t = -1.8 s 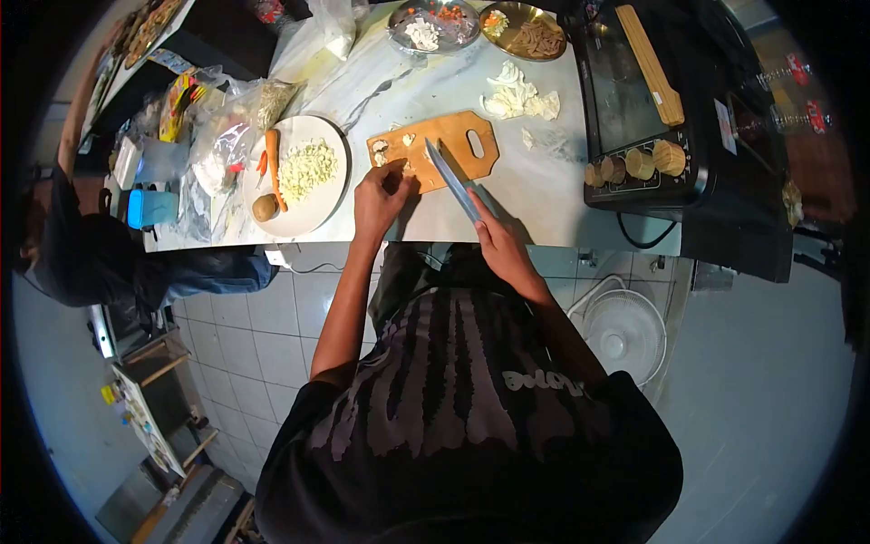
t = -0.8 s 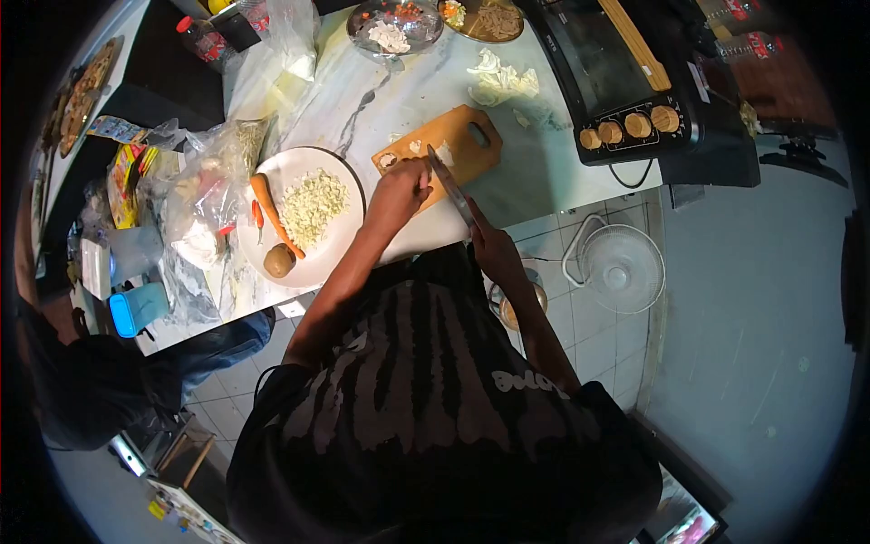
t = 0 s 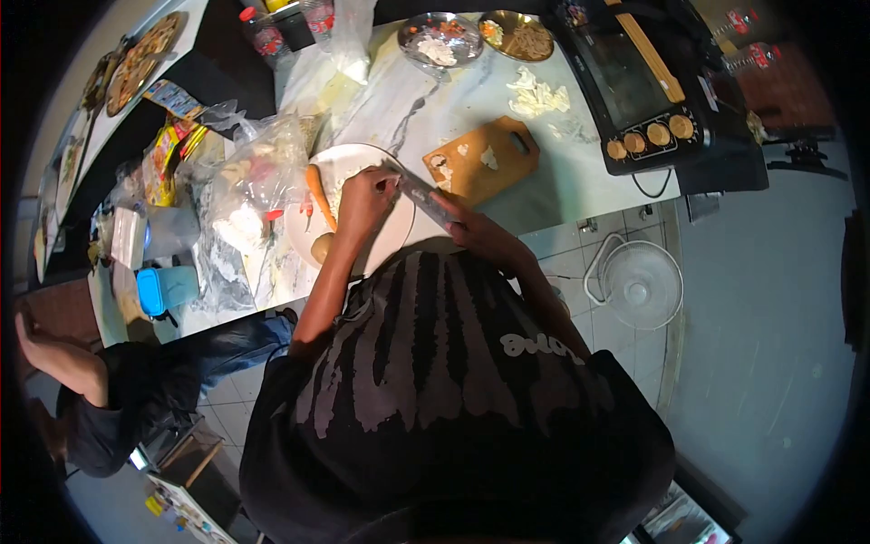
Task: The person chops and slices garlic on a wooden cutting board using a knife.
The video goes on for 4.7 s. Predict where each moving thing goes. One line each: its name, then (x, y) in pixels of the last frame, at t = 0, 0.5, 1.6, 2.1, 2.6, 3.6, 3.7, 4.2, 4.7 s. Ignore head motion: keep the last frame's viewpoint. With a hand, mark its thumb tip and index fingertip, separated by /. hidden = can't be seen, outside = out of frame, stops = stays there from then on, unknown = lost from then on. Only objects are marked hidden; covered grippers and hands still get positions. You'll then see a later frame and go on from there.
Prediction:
large kitchen knife: (428, 200) (417, 198) (497, 128) (470, 116) (462, 123) (460, 148) (463, 138) (488, 163) (472, 169)
garlic clove: hidden hidden (429, 133) (460, 151) (453, 159) (458, 182) (456, 182) (467, 184) (463, 185)
pinch of chopped garlic: (396, 181) (376, 204) hidden hidden hidden hidden hidden hidden hidden
left hand: (394, 179)/(397, 172) (371, 209)/(373, 194) (441, 130)/(438, 134) (449, 155)/(459, 158) (442, 161)/(450, 162) (472, 177)/(460, 184) (470, 176)/(457, 185) (475, 186)/(462, 193) (466, 192)/(459, 192)
right hand: (450, 224)/(435, 192) (443, 215)/(426, 191) (492, 143)/(493, 139) (463, 144)/(469, 135) (457, 151)/(463, 140) (472, 173)/(471, 150) (470, 165)/(472, 142) (496, 189)/(501, 171) (487, 191)/(491, 174)

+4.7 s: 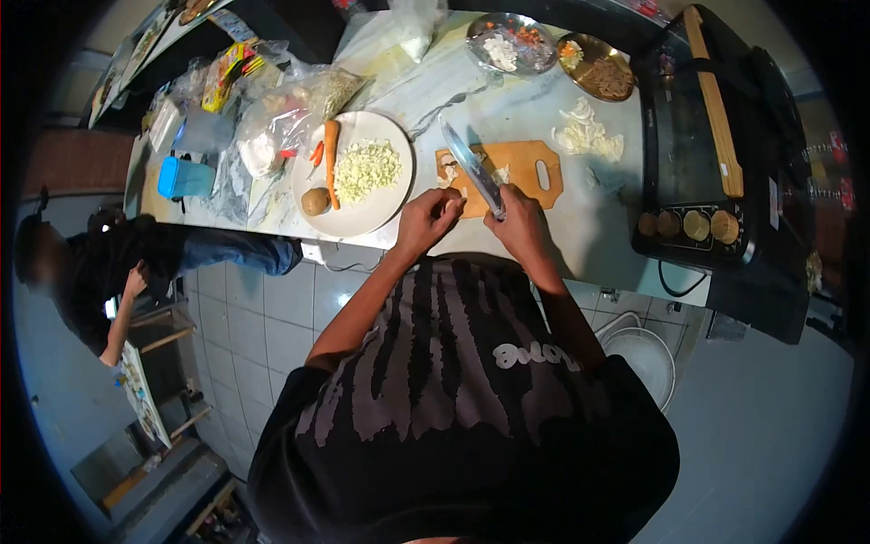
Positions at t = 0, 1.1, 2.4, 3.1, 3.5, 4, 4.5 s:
large kitchen knife: (480, 181) (548, 265) (475, 235) (473, 222) (478, 220) (471, 222) (479, 215)
right hand: (486, 209)/(498, 194) (538, 292)/(539, 271) (475, 280)/(483, 233) (476, 268)/(478, 222) (483, 258)/(484, 216) (477, 260)/(478, 218) (483, 255)/(484, 212)

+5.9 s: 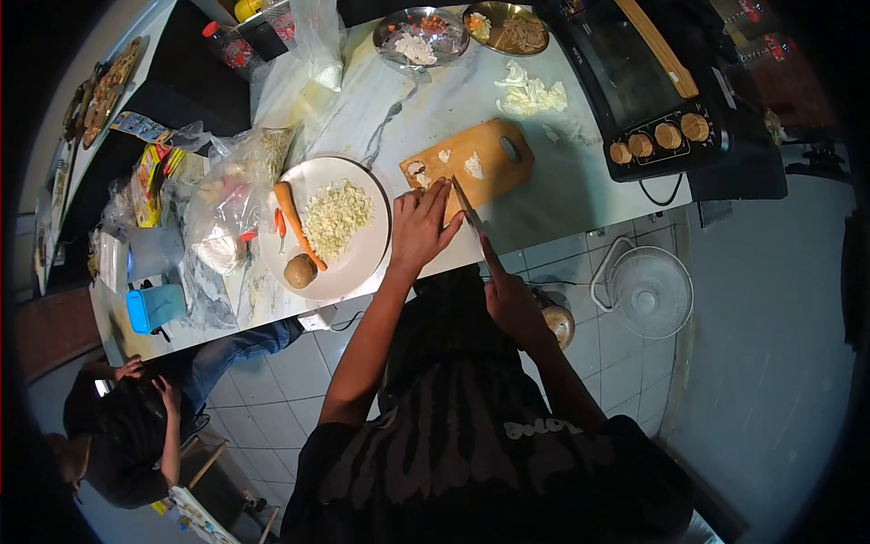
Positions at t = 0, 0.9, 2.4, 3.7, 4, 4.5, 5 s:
large kitchen knife: (477, 226) (475, 219) (480, 219) (486, 203) (478, 201) (476, 195) (482, 193)
right hand: (487, 283)/(491, 228) (478, 268)/(487, 216) (495, 269)/(491, 219) (510, 243)/(495, 196) (503, 230)/(487, 190) (502, 227)/(483, 187) (507, 215)/(488, 178)

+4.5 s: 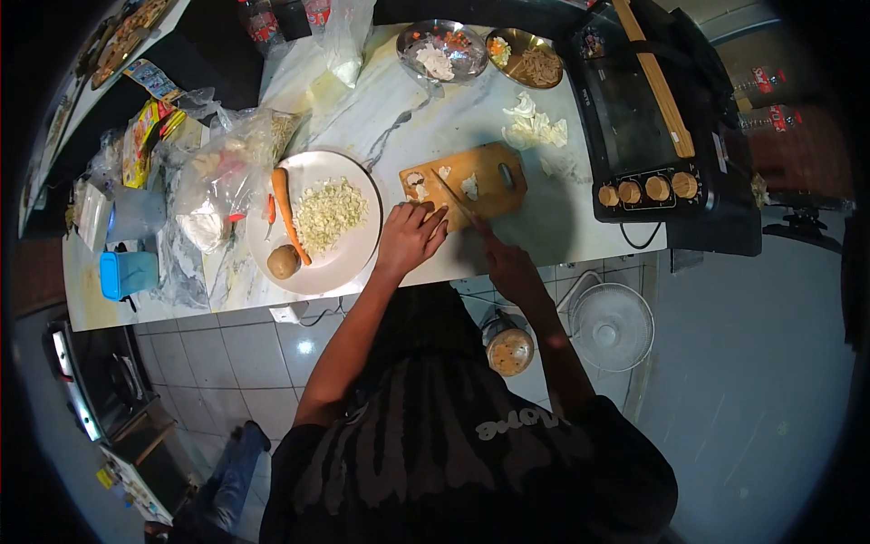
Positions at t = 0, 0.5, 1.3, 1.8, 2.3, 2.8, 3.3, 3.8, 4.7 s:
large kitchen knife: (469, 215) (475, 214) (501, 220) (499, 226) (495, 224) (494, 231) (474, 221) (465, 222) (480, 212)
right hand: (489, 249)/(478, 208) (495, 238)/(483, 201) (525, 235)/(504, 211) (525, 240)/(501, 214) (522, 239)/(497, 212) (504, 243)/(509, 241) (485, 240)/(492, 239) (474, 241)/(480, 243) (462, 242)/(471, 231)

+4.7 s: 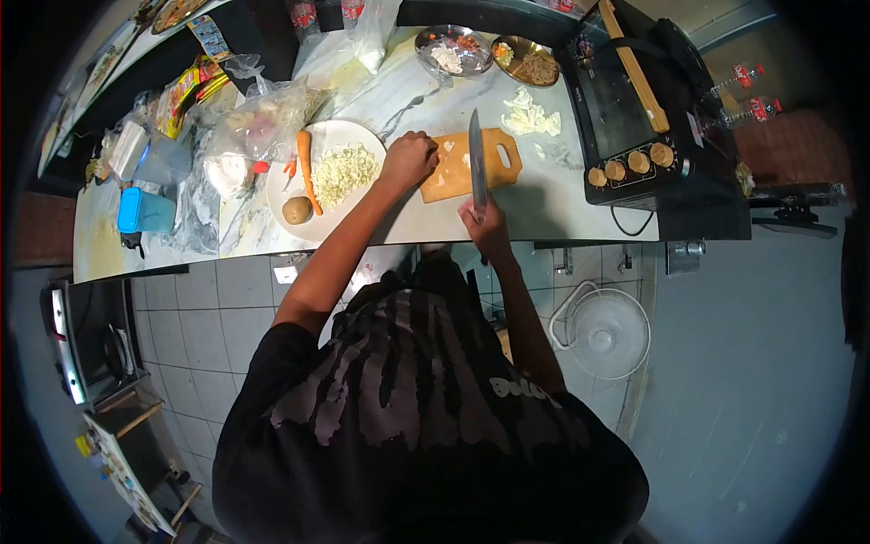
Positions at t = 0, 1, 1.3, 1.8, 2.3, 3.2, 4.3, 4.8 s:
large kitchen knife: (478, 180) (452, 129) (443, 140) (435, 140) (381, 124) (471, 209) (453, 212) (449, 200)
small garlic piece: hidden (446, 146) (456, 168) (456, 169) (386, 153) hidden (430, 175) (437, 176)
left hand: (434, 154)/(432, 145) (438, 147)/(430, 147) (379, 145)/(375, 144) (369, 196)/(368, 186) (437, 186)/(425, 176) (441, 188)/(442, 176) (434, 192)/(441, 179) (434, 190)/(441, 179)
right hand: (461, 205)/(470, 197) (448, 156)/(452, 142) (450, 165)/(455, 156) (440, 168)/(445, 159) (388, 151)/(385, 144) (478, 243)/(480, 209) (462, 254)/(465, 208) (459, 246)/(463, 201)

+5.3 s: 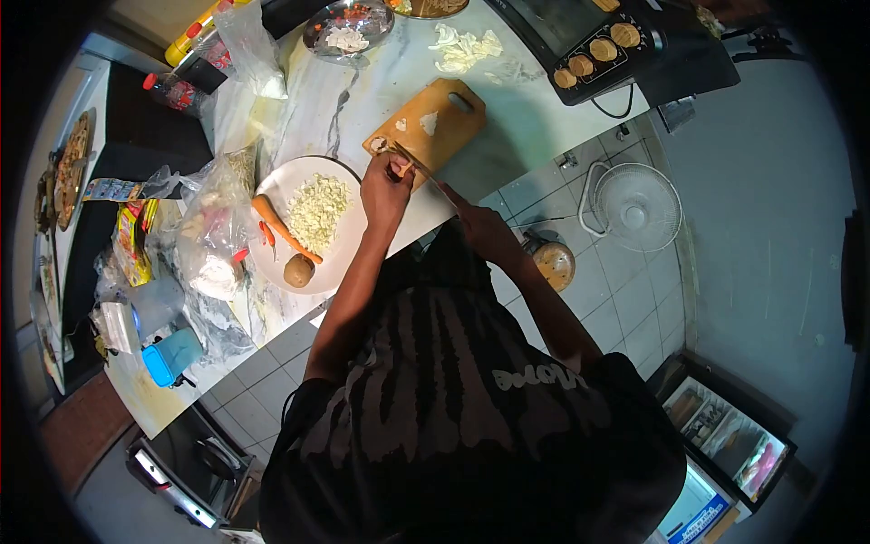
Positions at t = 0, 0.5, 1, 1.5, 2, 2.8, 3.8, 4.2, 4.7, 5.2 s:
large kitchen knife: (435, 181) (431, 181) (432, 167) (429, 168) (430, 170) (425, 162) (435, 156) (429, 149) (427, 148) (461, 142)
small garlic piece: (401, 165) (398, 166) (403, 146) (403, 153) (405, 151) (402, 155) (405, 149) stops
left hand: (412, 167)/(403, 160) (410, 167)/(392, 154) (412, 160)/(401, 139) (411, 151)/(408, 146) (410, 146)/(406, 142) (409, 152)/(405, 145) stops
right hand: (460, 211)/(446, 176) (460, 217)/(444, 180) (450, 202)/(443, 164) (446, 200)/(440, 165) (449, 206)/(438, 164) (448, 194)/(436, 155) (464, 185)/(445, 151) (466, 181)/(436, 144) (461, 168)/(431, 139) (495, 153)/(469, 133)

